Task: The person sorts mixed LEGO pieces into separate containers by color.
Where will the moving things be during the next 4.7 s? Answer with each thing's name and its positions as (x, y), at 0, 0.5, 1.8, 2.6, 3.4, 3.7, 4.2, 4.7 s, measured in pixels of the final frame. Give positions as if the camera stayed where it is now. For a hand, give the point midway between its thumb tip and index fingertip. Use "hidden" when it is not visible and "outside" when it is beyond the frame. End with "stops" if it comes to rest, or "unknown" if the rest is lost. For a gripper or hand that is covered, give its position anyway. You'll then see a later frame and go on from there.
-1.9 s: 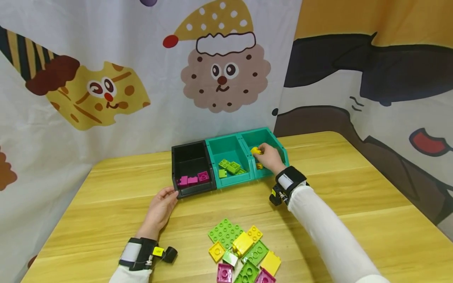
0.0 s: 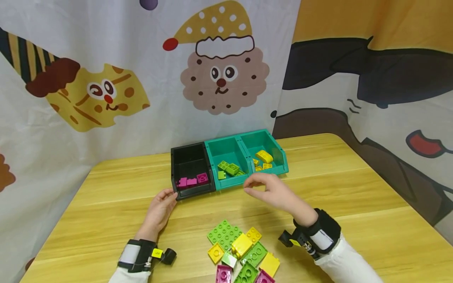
tall yellow brick: (241, 244) (241, 244) (240, 246) (255, 165) (261, 156) (261, 156) hidden hidden
right hand: (246, 191) (237, 234) (240, 250) (256, 166) (265, 155) (265, 156) (260, 150) (245, 162)

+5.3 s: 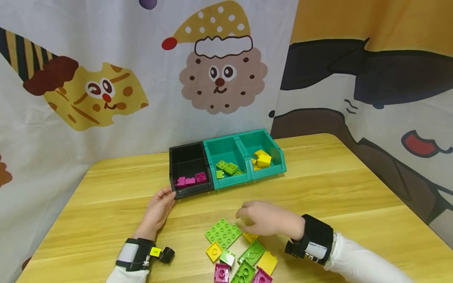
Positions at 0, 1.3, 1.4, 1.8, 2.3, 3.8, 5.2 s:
yellow square plate: (251, 236) (244, 211) (245, 206) (259, 168) (255, 150) (253, 157) (253, 157)
right hand: (241, 226) (243, 216) (244, 209) (258, 171) (255, 150) (259, 157) (250, 278)

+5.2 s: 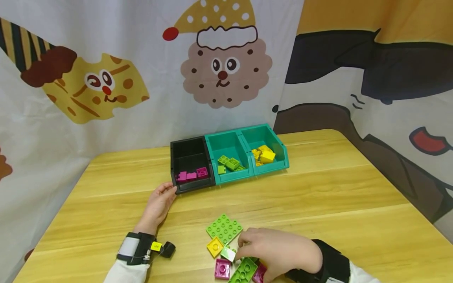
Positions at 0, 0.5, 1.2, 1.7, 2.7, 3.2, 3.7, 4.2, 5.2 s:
green rectangular plate: (243, 272) (243, 272) (241, 251) (242, 165) (222, 154) (220, 159) (230, 162) stops
right hand: (251, 276) (248, 273) (248, 249) (249, 168) (225, 155) (223, 161) (225, 155) (233, 172) (256, 247)

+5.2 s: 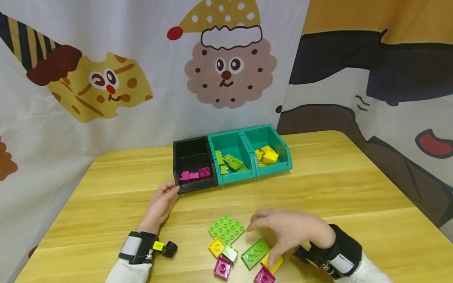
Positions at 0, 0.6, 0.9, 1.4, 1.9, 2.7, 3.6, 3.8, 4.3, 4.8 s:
yellow square brick: (272, 263) (272, 263) (268, 261) (268, 252) (268, 237) (269, 186) (261, 147) (259, 148) (260, 151) (259, 153)
right hand: (258, 249) (267, 268) (269, 266) (269, 260) (267, 244) (269, 190) (264, 146) (262, 149) (261, 153) (293, 150)

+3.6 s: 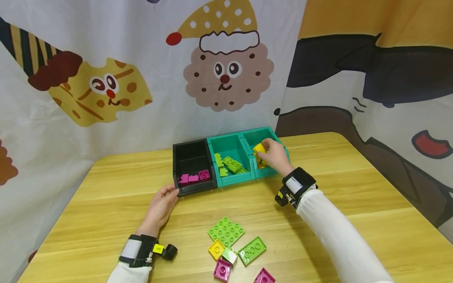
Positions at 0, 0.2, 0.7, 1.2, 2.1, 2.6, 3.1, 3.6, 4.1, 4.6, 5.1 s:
left hand: (179, 189) (179, 189) (179, 189) (179, 190) (178, 189) (170, 180) (221, 229) (221, 264) (214, 266) (221, 258) (221, 258)
right hand: (263, 148) (261, 151) (260, 155) (291, 152) (291, 168) stops

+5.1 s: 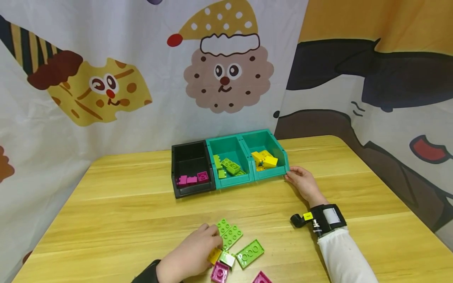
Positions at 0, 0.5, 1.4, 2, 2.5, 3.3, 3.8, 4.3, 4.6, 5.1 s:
yellow square plate: (214, 255) (215, 245) (231, 183) (259, 159) hidden hidden hidden (260, 167) stops
left hand: (219, 260) (222, 250) (238, 186) (262, 157) (265, 170) (267, 172) (270, 176) (243, 190) (227, 200) (222, 215)

